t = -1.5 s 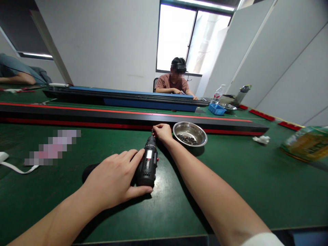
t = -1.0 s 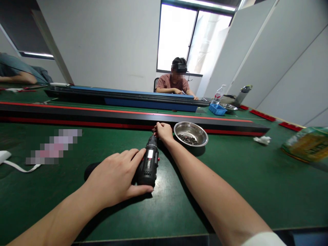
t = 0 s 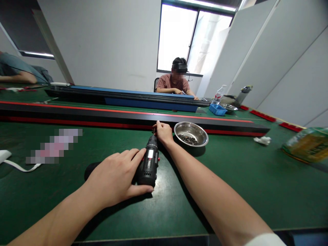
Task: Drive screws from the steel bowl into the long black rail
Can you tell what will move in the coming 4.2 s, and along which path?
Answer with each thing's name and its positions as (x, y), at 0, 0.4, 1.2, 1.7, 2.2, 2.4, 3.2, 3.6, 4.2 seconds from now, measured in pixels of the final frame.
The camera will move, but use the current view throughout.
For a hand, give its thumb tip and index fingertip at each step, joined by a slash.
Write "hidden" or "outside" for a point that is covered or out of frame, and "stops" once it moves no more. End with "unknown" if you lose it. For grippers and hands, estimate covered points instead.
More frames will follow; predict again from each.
left hand: (150, 185)/(146, 153) (151, 183)/(146, 150) (153, 180)/(147, 147) (152, 177)/(147, 148) stops
right hand: (157, 121)/(152, 128) (161, 121)/(155, 127) (157, 124)/(154, 126) (183, 121)/(180, 127) (188, 142)/(184, 142) (188, 141)/(185, 141) (187, 133)/(186, 134) stops

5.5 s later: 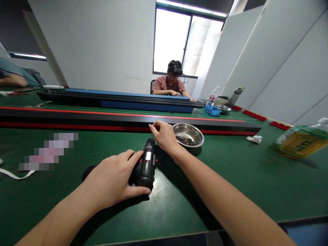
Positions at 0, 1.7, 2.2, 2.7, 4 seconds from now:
small dark screw: (150, 126) (152, 132) stops
right hand: (150, 125)/(150, 130) (155, 123)/(151, 130) stops

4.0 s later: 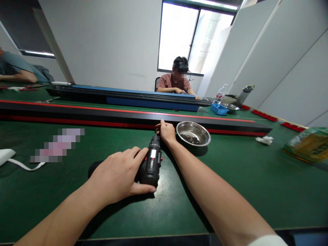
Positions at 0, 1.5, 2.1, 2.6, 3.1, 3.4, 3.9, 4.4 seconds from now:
left hand: (151, 186)/(147, 156) (155, 179)/(148, 149) stops

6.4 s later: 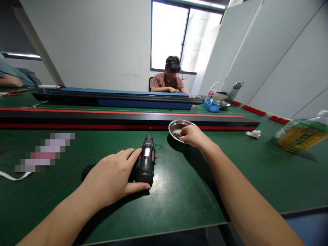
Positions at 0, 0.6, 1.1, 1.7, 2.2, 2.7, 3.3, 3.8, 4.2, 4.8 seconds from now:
small dark screw: hidden (180, 130) (180, 131) (177, 124) (145, 126) (152, 129) stops
right hand: (181, 139)/(179, 139) (181, 131)/(181, 133) (181, 132)/(180, 132) (177, 126)/(176, 127) (145, 126)/(143, 127) (152, 127)/(151, 128) (152, 127)/(150, 128) (152, 128)/(150, 128) (154, 129)/(150, 128) (153, 129)/(150, 125)

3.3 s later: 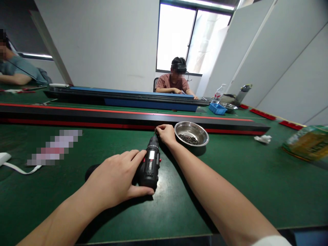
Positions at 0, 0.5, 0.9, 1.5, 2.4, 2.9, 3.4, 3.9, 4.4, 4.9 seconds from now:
left hand: (150, 189)/(147, 154) (150, 189)/(146, 155) (150, 189)/(146, 155) (150, 188)/(146, 156) (150, 188)/(146, 156) (151, 186)/(147, 154) (152, 182)/(146, 151) (153, 180)/(146, 151) (153, 179)/(146, 152) (151, 182)/(146, 154)
right hand: (156, 128)/(155, 129) (156, 129)/(154, 129) (158, 130)/(154, 129) (157, 130)/(154, 125) (158, 131)/(153, 127) (159, 131)/(154, 127) (159, 130)/(155, 127) (159, 130)/(155, 127) (159, 130)/(155, 128) (179, 121)/(175, 121)

